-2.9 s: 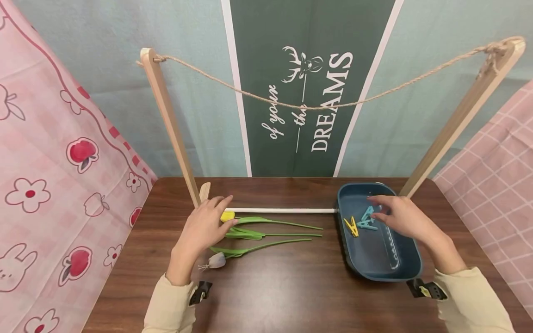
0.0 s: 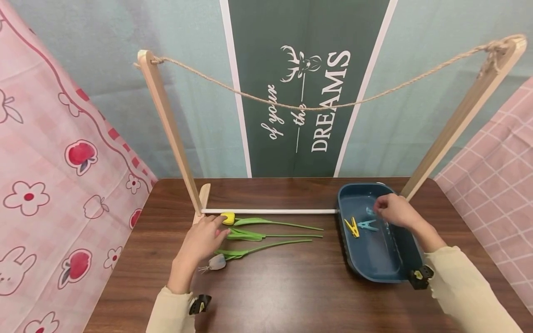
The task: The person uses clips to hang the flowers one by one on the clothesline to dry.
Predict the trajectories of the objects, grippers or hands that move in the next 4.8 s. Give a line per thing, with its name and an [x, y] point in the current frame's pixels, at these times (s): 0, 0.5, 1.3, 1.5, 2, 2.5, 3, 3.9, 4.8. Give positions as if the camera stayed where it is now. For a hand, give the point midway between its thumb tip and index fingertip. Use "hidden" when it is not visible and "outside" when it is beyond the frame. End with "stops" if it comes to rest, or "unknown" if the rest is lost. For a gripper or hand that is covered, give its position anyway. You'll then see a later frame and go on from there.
light blue clothespin: [371, 210] [366, 206] [341, 210] [334, 210] [311, 214] [296, 218] [291, 221] [289, 217] [286, 214]
left hand: [232, 226] [238, 227] [252, 227] [259, 226] [277, 226] [286, 225] [289, 228] [287, 225] [283, 220]
right hand: [385, 212] [381, 205] [359, 208] [351, 208] [328, 214] [312, 217] [308, 220] [307, 222] [305, 224]

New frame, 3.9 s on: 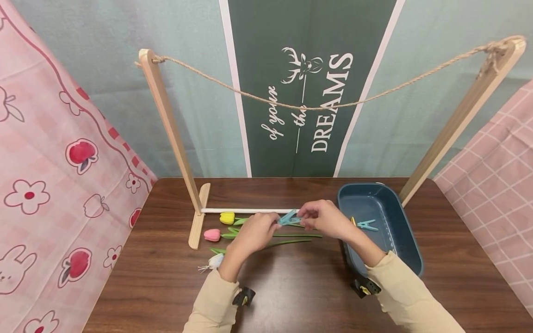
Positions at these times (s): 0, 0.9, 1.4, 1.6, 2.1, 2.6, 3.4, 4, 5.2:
light blue clothespin: [289, 219] [286, 216] [287, 217] [288, 218] [289, 219] [290, 218] [293, 216] [299, 214] [304, 217]
left hand: [286, 227] [283, 222] [283, 222] [283, 222] [284, 222] [285, 222] [286, 219] [271, 222] [264, 248]
right hand: [306, 224] [305, 226] [306, 224] [306, 219] [304, 222] [305, 221] [310, 219] [315, 216] [321, 219]

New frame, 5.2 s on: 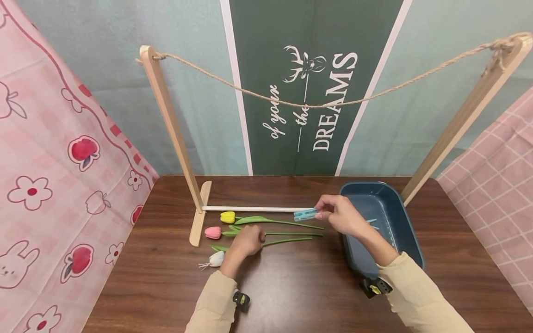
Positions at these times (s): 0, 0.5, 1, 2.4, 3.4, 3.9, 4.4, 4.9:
pale blue tulip with green stem: [253, 248] [254, 249] [252, 245] [254, 214] [260, 181] [260, 168] [255, 160] [252, 159]
left hand: [265, 246] [263, 246] [261, 243] [261, 212] [265, 181] [264, 168] [259, 160] [257, 157]

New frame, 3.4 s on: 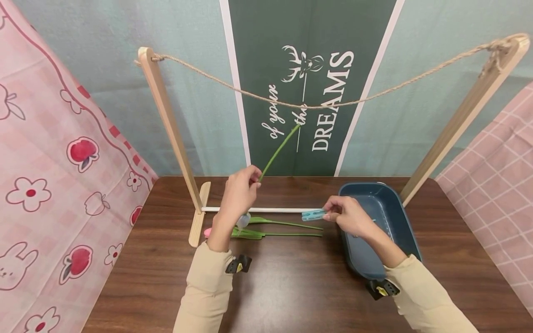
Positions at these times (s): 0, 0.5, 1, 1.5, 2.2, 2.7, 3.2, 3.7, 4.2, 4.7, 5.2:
light blue clothespin: [313, 215] [314, 215] [314, 216] [314, 216] [315, 213] [316, 206] [313, 201] [311, 192] [308, 186] [306, 183] [304, 173]
pale blue tulip with green stem: [259, 179] [259, 167] [254, 159] stops
left hand: [264, 180] [263, 167] [258, 160] [256, 157] stops
right hand: [331, 217] [331, 218] [332, 218] [332, 218] [333, 215] [334, 208] [332, 201] [330, 192] [327, 186] [326, 181] [324, 172]

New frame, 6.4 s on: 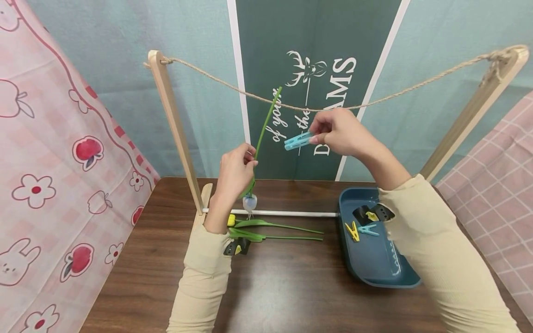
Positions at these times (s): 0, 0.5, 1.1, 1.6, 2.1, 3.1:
light blue clothespin: [298, 142] [297, 122] [299, 103] [299, 101] [296, 101] [292, 115]
right hand: [318, 137] [317, 118] [319, 100] [319, 94] [319, 94] [312, 106]

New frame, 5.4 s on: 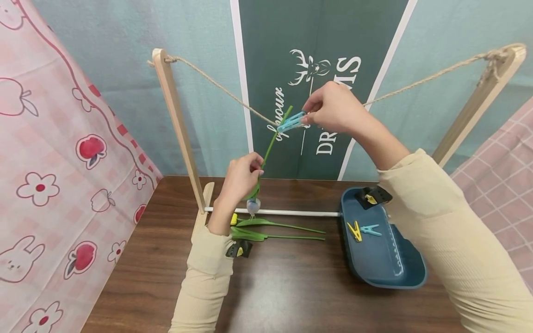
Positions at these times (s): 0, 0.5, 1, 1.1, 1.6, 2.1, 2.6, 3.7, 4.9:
left hand: [267, 168] [267, 168] [267, 168] [267, 168] [266, 168] [263, 170] [260, 172] [255, 175] [250, 185]
right hand: [310, 118] [312, 116] [315, 121] [316, 124] [324, 141] [336, 154] [347, 165] [367, 188] [382, 213]

